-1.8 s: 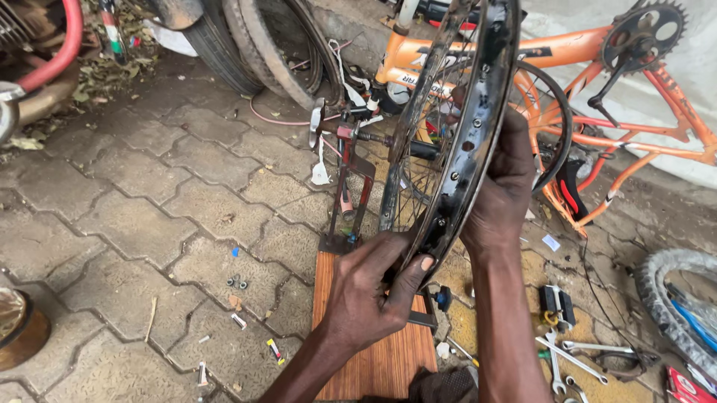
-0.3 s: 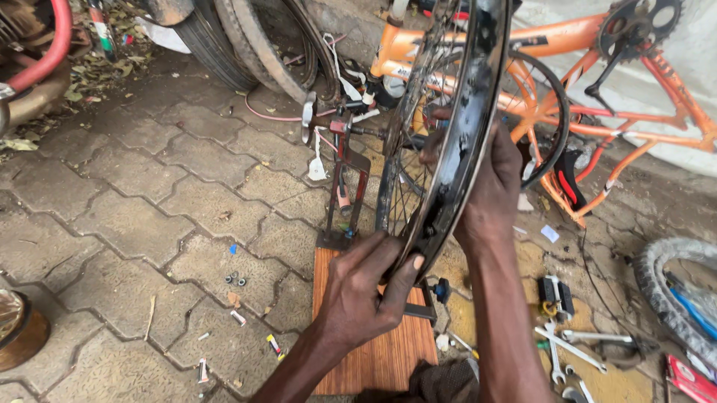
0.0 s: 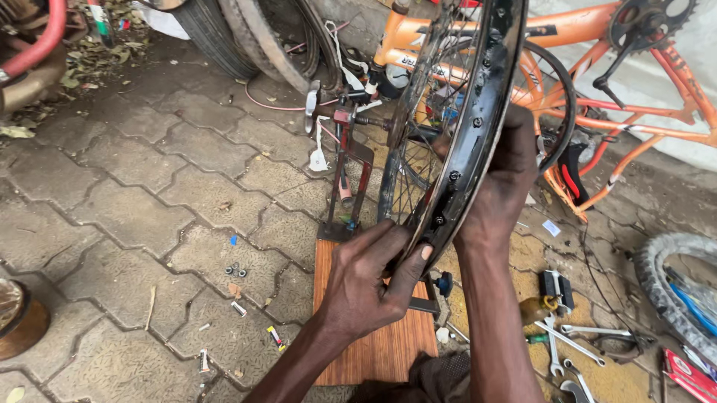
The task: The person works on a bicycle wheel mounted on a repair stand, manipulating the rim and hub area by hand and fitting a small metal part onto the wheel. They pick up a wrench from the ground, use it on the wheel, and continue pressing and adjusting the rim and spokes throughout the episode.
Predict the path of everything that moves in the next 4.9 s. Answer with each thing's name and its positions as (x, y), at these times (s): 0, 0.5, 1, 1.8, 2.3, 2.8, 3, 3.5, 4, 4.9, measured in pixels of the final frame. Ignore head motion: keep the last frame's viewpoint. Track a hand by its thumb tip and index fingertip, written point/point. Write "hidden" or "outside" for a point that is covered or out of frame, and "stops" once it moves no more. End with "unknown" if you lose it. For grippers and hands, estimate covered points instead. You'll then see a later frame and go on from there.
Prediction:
black spoked bicycle wheel: (454, 121) (453, 137) (454, 138) (452, 143) (449, 152) (452, 143) (452, 144) (457, 145) stops
left hand: (414, 250)/(415, 251) (425, 236)/(424, 239) (439, 225)/(433, 209) (424, 237)/(421, 240) (425, 230)/(424, 235) (437, 222)/(435, 221) (442, 219)/(436, 201) (442, 223)/(440, 213) (442, 224)/(439, 217) (439, 213)/(441, 203)
right hand: (453, 134)/(477, 124) (472, 134)/(476, 119) (468, 141)/(481, 147) (486, 143)/(463, 135) (445, 142)/(472, 158) (470, 147)/(479, 153) (464, 161)/(473, 149) (457, 159)/(465, 141) (466, 167)/(480, 169) (452, 178)/(455, 157)

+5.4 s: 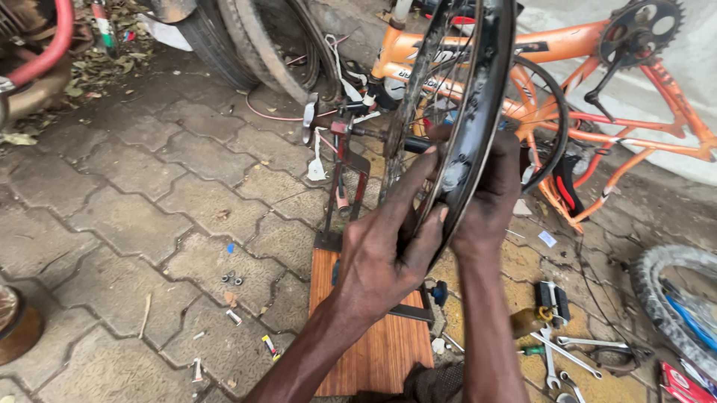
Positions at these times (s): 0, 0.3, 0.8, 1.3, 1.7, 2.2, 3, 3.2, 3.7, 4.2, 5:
black spoked bicycle wheel: (448, 129) (446, 135) (444, 154) (446, 143) (443, 155) (447, 170) (460, 171) (469, 170) (476, 179) stops
round silver spoke wrench: hidden hidden hidden (513, 209) (457, 283) (411, 343) (421, 338) (426, 340) (437, 350) stops
left hand: (437, 208)/(419, 152) (429, 229)/(422, 178) (422, 239)/(419, 197) (425, 235)/(421, 220) (350, 223)/(368, 227) (429, 251)/(411, 239) (468, 236)/(437, 235) (475, 235)/(445, 237) (494, 248)/(467, 241) (502, 255)/(473, 249) (498, 259)/(458, 261)
right hand: (445, 158)/(465, 141) (440, 162)/(467, 178) (449, 201)/(460, 195) (512, 205)/(521, 204) (446, 322)/(441, 323) (399, 342)/(408, 342) (408, 334)/(417, 336) (412, 334)/(421, 336) (422, 346)/(433, 351) (423, 350)/(434, 352) (424, 352)/(436, 355)

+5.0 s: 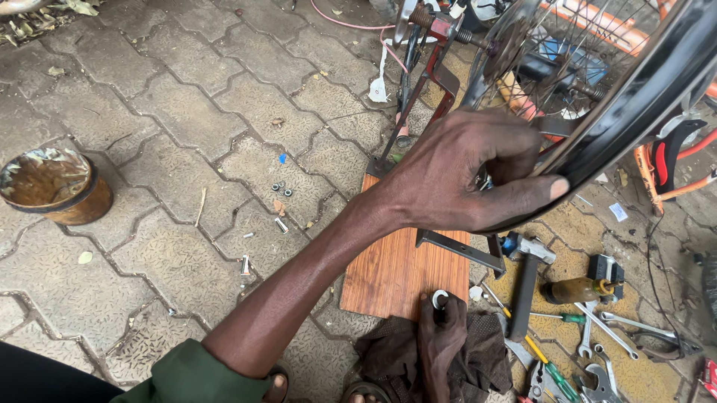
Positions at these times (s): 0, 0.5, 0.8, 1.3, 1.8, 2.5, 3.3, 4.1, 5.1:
black spoked bicycle wheel: (569, 84) (575, 78) (573, 75) (524, 81) (488, 87) (506, 89) (525, 85) (516, 92) (524, 99)
round silver spoke wrench: (440, 299) (440, 300) (436, 298) (519, 269) (491, 204) (514, 149) hidden hidden hidden
left hand: (557, 196)/(499, 194) (564, 183)/(512, 176) (546, 172)/(547, 154) (411, 209)/(413, 201) (394, 226)/(401, 201) (421, 212)/(418, 203) (465, 184)/(460, 190) (493, 152)/(496, 150) (499, 173)/(511, 102)
right hand: (424, 293)/(435, 299) (424, 294)/(435, 300) (422, 292)/(433, 295) (504, 278)/(504, 273) (470, 220)/(514, 196) (493, 163)/(525, 127) (527, 83)/(542, 64) (546, 68)/(561, 61) (518, 100)/(548, 82)

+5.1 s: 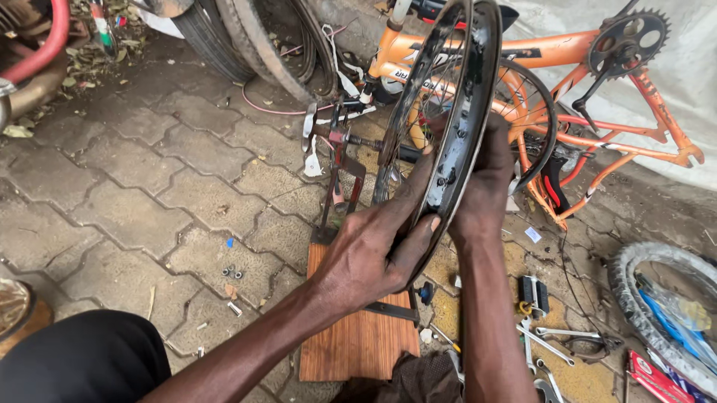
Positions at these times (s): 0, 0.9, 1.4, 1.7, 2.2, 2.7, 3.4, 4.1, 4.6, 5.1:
left hand: (430, 218)/(424, 145) (444, 218)/(421, 141) (426, 219)/(414, 146) (428, 218)/(422, 148) (430, 213)/(422, 149) (419, 219)/(415, 152) (420, 219)/(412, 152) (423, 221)/(416, 150) (416, 227)/(414, 163) (421, 227)/(414, 155)
right hand: (434, 141)/(457, 120) (454, 166)/(467, 148) (435, 158)/(446, 130) (438, 146)/(466, 177) (455, 165)/(465, 153) (446, 161)/(462, 136) (422, 139)/(465, 146) (442, 153)/(465, 163) (443, 163)/(454, 139) (433, 146)/(451, 135)

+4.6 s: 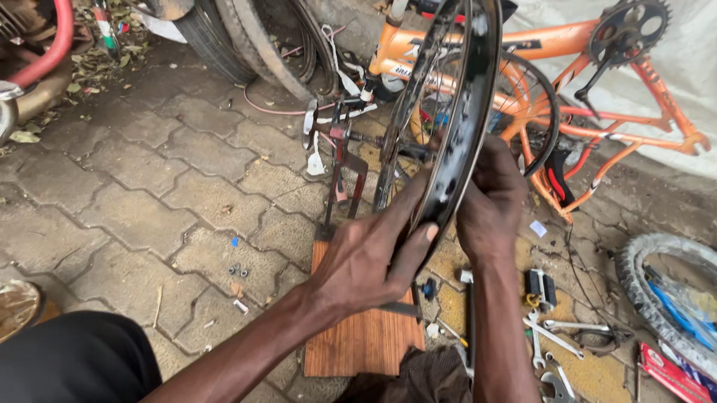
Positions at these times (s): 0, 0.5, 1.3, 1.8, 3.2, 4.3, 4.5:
black spoked bicycle wheel: (440, 132) (441, 131) (442, 130) (440, 128) (439, 145) (432, 162) (433, 159)
round silver spoke wrench: hidden hidden hidden hidden (484, 168) (446, 301) (448, 299)
left hand: (422, 226)/(420, 162) (427, 226)/(419, 154) (428, 218)/(428, 145) (420, 213)/(420, 140) (410, 234)/(421, 203) (431, 204)/(402, 200) (448, 221)/(416, 210)
right hand: (448, 162)/(459, 137) (438, 144)/(456, 134) (459, 142)/(465, 134) (449, 145)/(455, 124) (473, 182)/(480, 184) (413, 308)/(429, 298) (415, 306)/(430, 295)

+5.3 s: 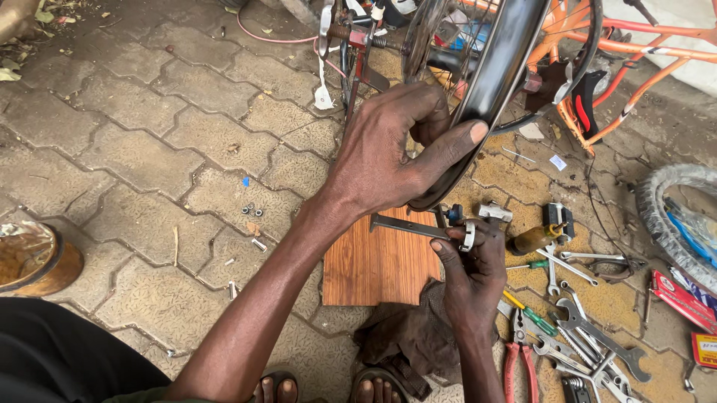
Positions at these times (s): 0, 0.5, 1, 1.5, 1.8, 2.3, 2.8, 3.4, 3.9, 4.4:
black spoked bicycle wheel: (470, 69) (474, 69) (476, 64) (476, 59) (474, 55) (446, 45) (437, 51) (447, 20) (462, 17) (462, 15)
round silver spoke wrench: (468, 236) (471, 237) (471, 237) (469, 236) (467, 234) (454, 187) (435, 168) hidden hidden hidden
left hand: (477, 138)/(427, 149) (480, 138)/(430, 151) (460, 148)/(422, 160) (465, 125)/(424, 134) (465, 121)/(459, 120) (422, 126)/(418, 136) (408, 127)/(373, 138) (403, 150)/(405, 98) (422, 124)/(415, 54) (425, 125)/(426, 52)
right hand: (434, 245)/(450, 233) (436, 247)/(451, 236) (438, 247)/(454, 235) (436, 247)/(452, 235) (433, 246)/(451, 234) (439, 205)/(457, 190) (417, 185)/(445, 151) (439, 109)/(455, 65) (439, 63)/(471, 20) (456, 50)/(463, 32)

